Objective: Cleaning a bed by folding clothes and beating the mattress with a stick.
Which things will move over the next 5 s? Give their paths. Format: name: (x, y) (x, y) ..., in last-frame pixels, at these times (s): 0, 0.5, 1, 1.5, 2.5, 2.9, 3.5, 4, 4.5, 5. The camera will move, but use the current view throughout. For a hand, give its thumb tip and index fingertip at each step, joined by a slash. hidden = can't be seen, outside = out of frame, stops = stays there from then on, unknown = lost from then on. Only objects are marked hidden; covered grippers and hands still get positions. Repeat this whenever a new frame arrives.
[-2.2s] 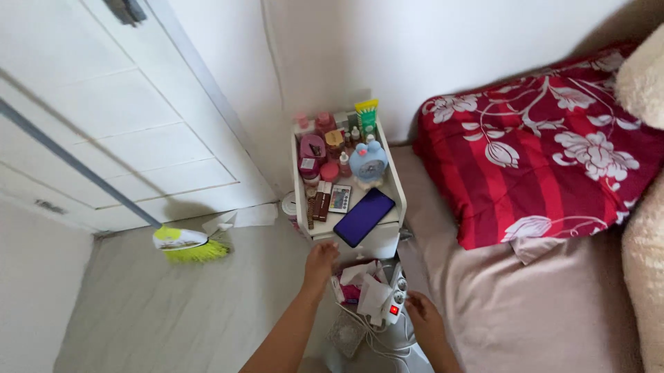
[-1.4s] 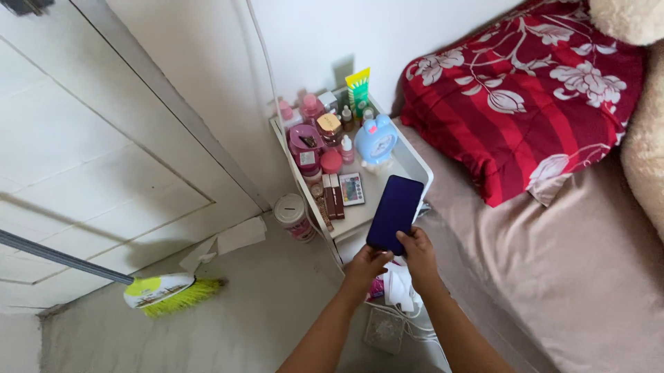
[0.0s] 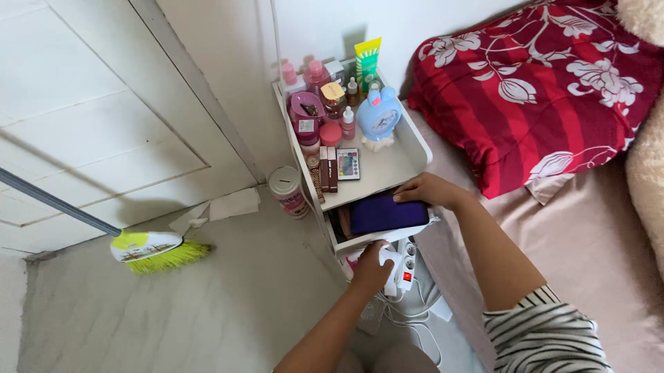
white nightstand drawer: (380, 228) (380, 226) (380, 226) (376, 227) (375, 216) (383, 214) (397, 212) stops
light blue alarm clock: (379, 115) (379, 115) (379, 115) (379, 115) (379, 115) (379, 115) (379, 115) (395, 110) (404, 93) (384, 44)
crumpled white tissue: (389, 256) (388, 253) (389, 253) (386, 256) (385, 218) (378, 222) (366, 209) (358, 205) (356, 199) (356, 197)
left hand: (391, 261)/(386, 244) (389, 262)/(385, 240) (391, 261)/(387, 239) (388, 262)/(386, 243) (383, 235)/(378, 217) (392, 221)/(394, 211) (372, 210)/(374, 202) (371, 205)/(370, 200) (371, 194)/(371, 184) (371, 194)/(371, 187)
right hand: (397, 201)/(393, 198) (402, 199)/(397, 192) (394, 185)/(390, 180) (402, 196)/(397, 193) (389, 227)/(394, 204) (399, 193)/(396, 184) (413, 125)/(415, 94) (403, 118)/(401, 104) (407, 123)/(406, 108) (386, 90)/(386, 84)

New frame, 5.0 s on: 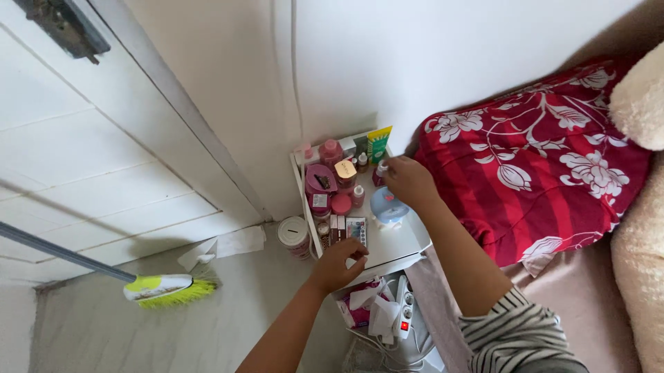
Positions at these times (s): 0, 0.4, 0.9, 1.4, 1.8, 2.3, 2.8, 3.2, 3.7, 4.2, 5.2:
light blue alarm clock: (389, 207) (389, 207) (389, 207) (389, 207) (389, 207) (389, 207) (389, 207) (389, 207) (389, 207) (389, 207) (380, 179)
small pink bottle with white cap: (358, 195) (360, 191) (362, 164) stops
magenta jar with white label: (321, 202) (321, 202) (321, 202) (321, 202) (321, 202) (321, 202) (318, 195) (334, 190) (339, 189) (341, 183) (341, 183)
right hand: (384, 170)/(384, 163) (365, 183)/(366, 177) (368, 164)/(373, 162) (361, 182)/(365, 182) (343, 206)/(352, 204) (337, 205)/(343, 195) (317, 210)/(329, 186) (334, 205)/(341, 179) (347, 197)/(345, 174) (362, 248)/(353, 226) (386, 192)/(382, 165)

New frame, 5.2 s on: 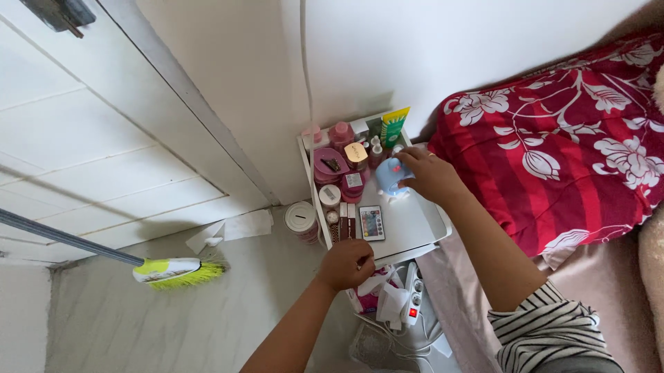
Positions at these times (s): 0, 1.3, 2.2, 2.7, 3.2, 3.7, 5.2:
light blue alarm clock: (394, 176) (392, 159) stops
pair of slim maroon and white boxes: (348, 222) (348, 222) (353, 215) (379, 218) (407, 221) (402, 219) (371, 179)
left hand: (371, 261)/(367, 260) (370, 262)/(366, 261) (374, 261)/(366, 261) (375, 263)/(369, 262) (374, 249)/(369, 224) (374, 257)/(371, 228) (387, 274)/(384, 234)
right hand: (400, 187)/(397, 157) (365, 225)/(379, 197) (347, 228)/(362, 202) (372, 231)/(382, 206) (392, 226)/(410, 212) (390, 226)/(407, 209) (361, 190)/(378, 176)

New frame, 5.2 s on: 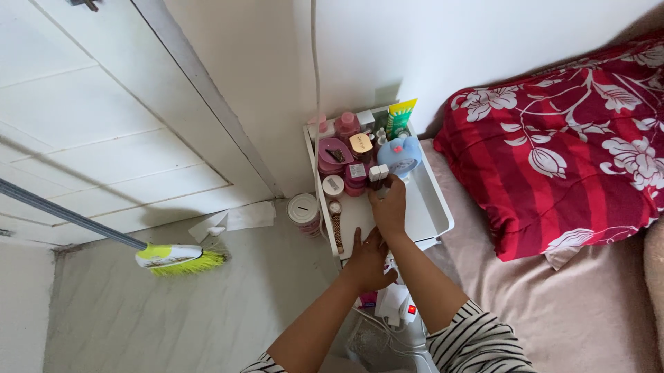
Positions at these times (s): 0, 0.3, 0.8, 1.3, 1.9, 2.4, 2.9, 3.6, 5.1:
small white remote with colored buttons: (384, 213) (384, 213) (379, 212) (361, 218) (356, 220) (347, 218) stops
crystal cube lamp with white cord: (366, 340) (366, 340) (366, 340) (366, 340) (366, 340) (366, 340) (366, 340) (366, 340) outside
left hand: (394, 274)/(392, 234) (394, 274)/(389, 237) (386, 267)/(386, 250) (384, 255)/(383, 251) (378, 242)/(376, 246) (383, 261)/(380, 251) (387, 303)/(390, 294) (389, 347)/(368, 307) outside
right hand: (369, 189)/(387, 176) (390, 195)/(397, 184) (376, 224)/(384, 205) (369, 227)/(370, 208) (371, 240)/(365, 218) (387, 239)/(386, 213) (421, 283)/(418, 273) (402, 313)/(401, 295) outside

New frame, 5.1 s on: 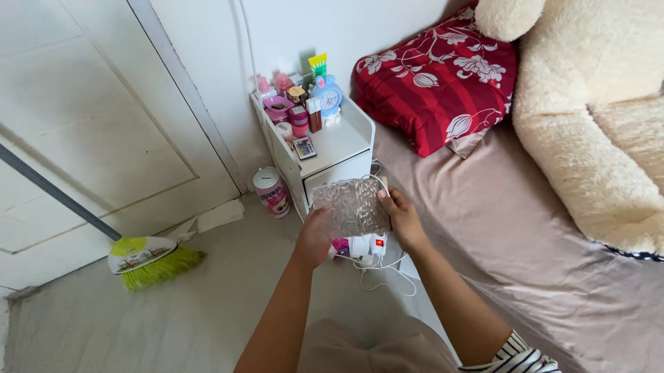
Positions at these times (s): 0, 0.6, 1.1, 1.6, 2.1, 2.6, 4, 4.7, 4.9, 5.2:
crystal cube lamp with white cord: (351, 207) (340, 201) (195, 126) (286, 193) (372, 226) (407, 202) (495, 165) stops
left hand: (329, 208)/(332, 188) (290, 187)/(317, 172) (133, 175)/(170, 118) (229, 195)/(251, 173) (329, 216)/(349, 188) (402, 185)/(405, 179) (441, 233)/(446, 247) (458, 255)/(466, 242) (427, 245)/(427, 252) (410, 251)/(410, 257)
right hand: (383, 192)/(376, 189) (391, 185)/(374, 184) (392, 216)/(386, 224) (488, 124)/(479, 129) (404, 176)/(394, 172) (532, 211)/(524, 212) (534, 188)/(519, 175) (472, 218)/(456, 225) (491, 207)/(483, 205) (595, 170)/(590, 171)

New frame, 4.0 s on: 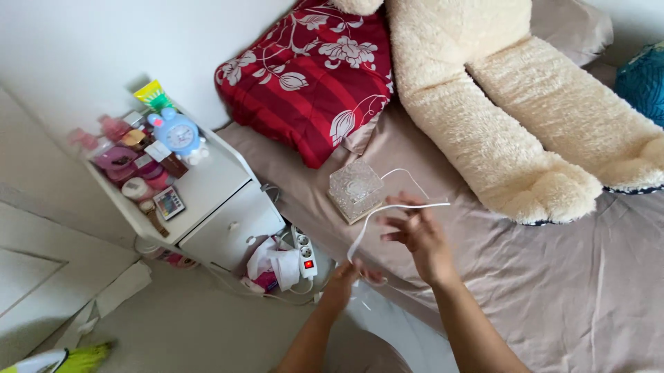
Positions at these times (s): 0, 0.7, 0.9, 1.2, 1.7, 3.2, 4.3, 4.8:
left hand: (357, 262)/(367, 273) (370, 298)/(378, 274) (346, 280)/(350, 284) (333, 285)/(336, 290) (329, 250)/(341, 261) (316, 266)/(334, 283) (332, 265)/(330, 265) (287, 245)/(279, 213)
right hand: (423, 211)/(408, 196) (370, 260)/(357, 268) (380, 255)/(373, 251) (463, 207)/(458, 208) (370, 262)/(372, 227) (351, 266)/(347, 254) (352, 239)/(340, 234) (350, 262)/(335, 249)

